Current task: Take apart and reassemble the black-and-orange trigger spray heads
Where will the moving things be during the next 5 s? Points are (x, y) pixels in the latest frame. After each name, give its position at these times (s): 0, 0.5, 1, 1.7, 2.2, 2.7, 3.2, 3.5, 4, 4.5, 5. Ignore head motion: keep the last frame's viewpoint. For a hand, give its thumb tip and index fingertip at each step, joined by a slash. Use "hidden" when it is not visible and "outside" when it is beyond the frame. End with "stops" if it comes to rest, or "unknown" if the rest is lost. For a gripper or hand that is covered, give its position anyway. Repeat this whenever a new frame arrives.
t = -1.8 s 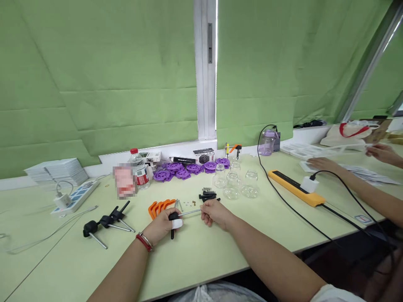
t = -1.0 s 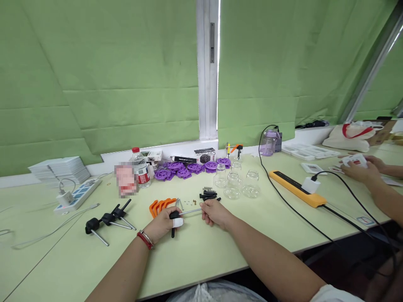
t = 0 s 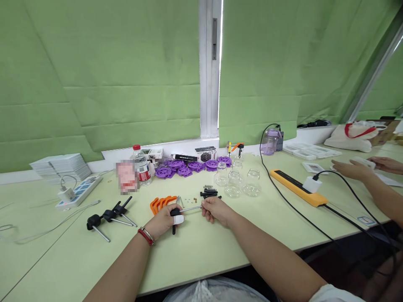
black spray head with metal rod: (177, 213) (177, 213) (178, 213) (177, 212) (177, 213) (177, 213) (177, 212) (177, 212) (177, 213) (176, 214) (131, 202)
left hand: (186, 218)/(183, 214) (187, 218)/(184, 214) (187, 218)/(184, 214) (186, 218)/(183, 213) (186, 218)/(184, 213) (186, 218)/(184, 214) (186, 217)/(184, 213) (187, 218)/(184, 213) (186, 219)/(184, 214) (186, 219)/(184, 215) (139, 200)/(135, 200)

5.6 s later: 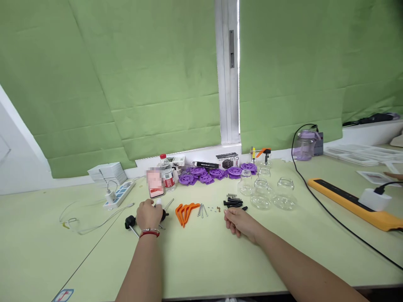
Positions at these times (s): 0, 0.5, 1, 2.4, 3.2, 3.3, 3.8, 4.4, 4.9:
black spray head with metal rod: hidden hidden (148, 206) (189, 203) (206, 216) (203, 215) stops
black spray head with metal rod: (130, 221) (130, 221) (129, 222) (126, 229) stops
left hand: (158, 204)/(154, 202) (152, 215)/(154, 211) (150, 211)/(152, 205) (191, 203)/(187, 199) (210, 214)/(212, 213) (211, 219)/(210, 216) (211, 225)/(206, 219) stops
right hand: (225, 210)/(227, 220) (225, 212)/(220, 212) (224, 216)/(219, 211) (223, 205)/(224, 210) (227, 204)/(227, 206) (228, 203)/(229, 206) (226, 211)/(230, 213) stops

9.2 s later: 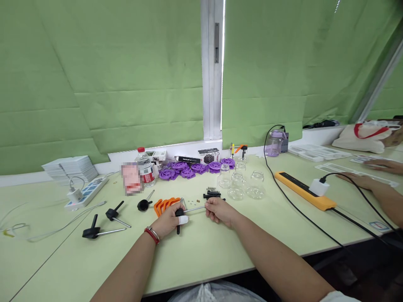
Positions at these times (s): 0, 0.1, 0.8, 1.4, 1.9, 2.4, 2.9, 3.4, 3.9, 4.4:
black spray head with metal rod: (181, 213) (181, 213) (181, 213) (180, 214) (180, 214) (118, 199) (132, 218) (134, 212) stops
black spray head with metal rod: (112, 214) (112, 214) (112, 214) (112, 214) (112, 214) (112, 214) (112, 214) (113, 203) (114, 192) (183, 206)
left hand: (189, 219)/(185, 214) (189, 219)/(185, 214) (189, 219)/(185, 214) (189, 220)/(185, 214) (189, 221)/(186, 216) (130, 194)/(125, 195) (139, 204)/(137, 209) (118, 211)/(117, 206) (122, 193)/(123, 189) (188, 208)/(188, 204)

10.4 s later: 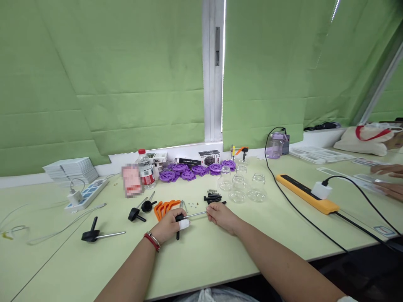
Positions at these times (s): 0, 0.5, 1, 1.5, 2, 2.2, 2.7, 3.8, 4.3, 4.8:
black spray head with metal rod: (181, 218) (181, 218) (180, 218) (180, 218) (181, 218) (181, 218) (181, 218) (182, 219) (113, 197) (127, 214)
left hand: (191, 223)/(187, 221) (190, 224)/(187, 221) (190, 223)/(186, 221) (191, 223)/(187, 221) (190, 223)/(187, 221) (191, 224)/(187, 221) (191, 224)/(187, 221) (192, 226)/(188, 223) (121, 197)/(118, 199) (127, 212)/(127, 215)

